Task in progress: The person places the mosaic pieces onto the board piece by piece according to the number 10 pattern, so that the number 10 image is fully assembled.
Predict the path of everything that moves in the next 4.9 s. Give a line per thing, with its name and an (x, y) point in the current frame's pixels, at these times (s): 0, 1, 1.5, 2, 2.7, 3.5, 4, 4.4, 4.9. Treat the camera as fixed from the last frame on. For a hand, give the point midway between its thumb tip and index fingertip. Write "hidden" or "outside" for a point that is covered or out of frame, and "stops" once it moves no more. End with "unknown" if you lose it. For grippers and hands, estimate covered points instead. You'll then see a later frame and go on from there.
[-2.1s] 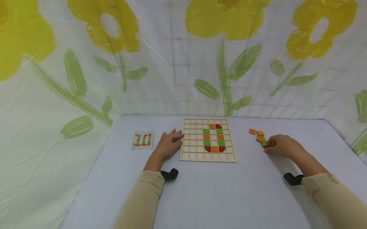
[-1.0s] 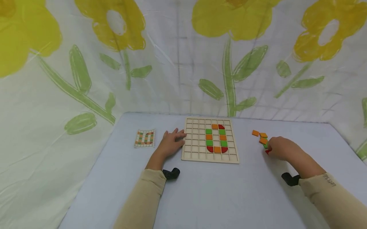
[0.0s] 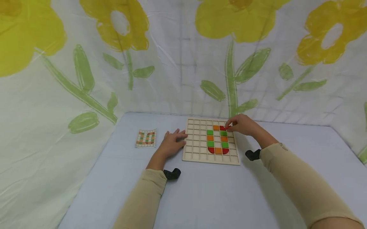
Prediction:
red quarter-circle tile: (227, 127) (210, 126) stops
orange square tile: (256, 135) (256, 135) (256, 135) (256, 135) (256, 134) (208, 122) (192, 124) stops
right hand: (223, 129) (208, 125) (206, 126) (224, 120) (253, 135) (206, 121) (189, 123) (189, 125) (220, 121)

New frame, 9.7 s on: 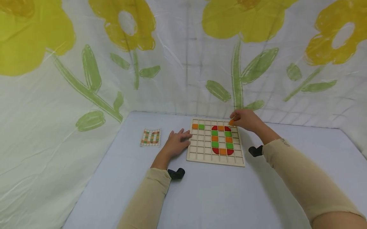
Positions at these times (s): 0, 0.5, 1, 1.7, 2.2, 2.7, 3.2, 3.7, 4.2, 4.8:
orange square tile: (232, 123) (201, 129) (202, 132) stops
green square tile: hidden (271, 143) (271, 143) (271, 143) (271, 143) (267, 130) (235, 129) (208, 133) (201, 137) (201, 137)
right hand: (229, 122) (200, 128) (199, 132) (244, 127) (267, 143) (261, 132) (232, 129) (206, 131) (199, 136) (222, 128)

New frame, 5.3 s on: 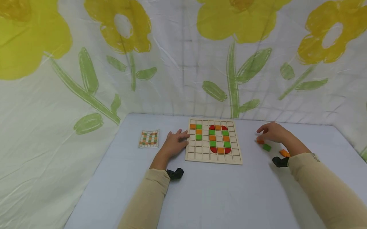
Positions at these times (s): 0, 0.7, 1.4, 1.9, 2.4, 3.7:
orange square tile: (260, 141) (244, 133) (202, 140) (198, 143) stops
right hand: (253, 136) (241, 133) (199, 139) (196, 142) (215, 136) unknown

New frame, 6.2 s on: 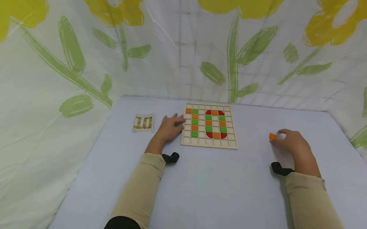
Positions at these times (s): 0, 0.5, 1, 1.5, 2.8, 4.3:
orange square tile: (271, 135) (271, 135) (231, 124) (204, 131) (201, 135) hidden
orange square tile: (278, 142) (278, 142) (278, 142) (278, 142) hidden (186, 132)

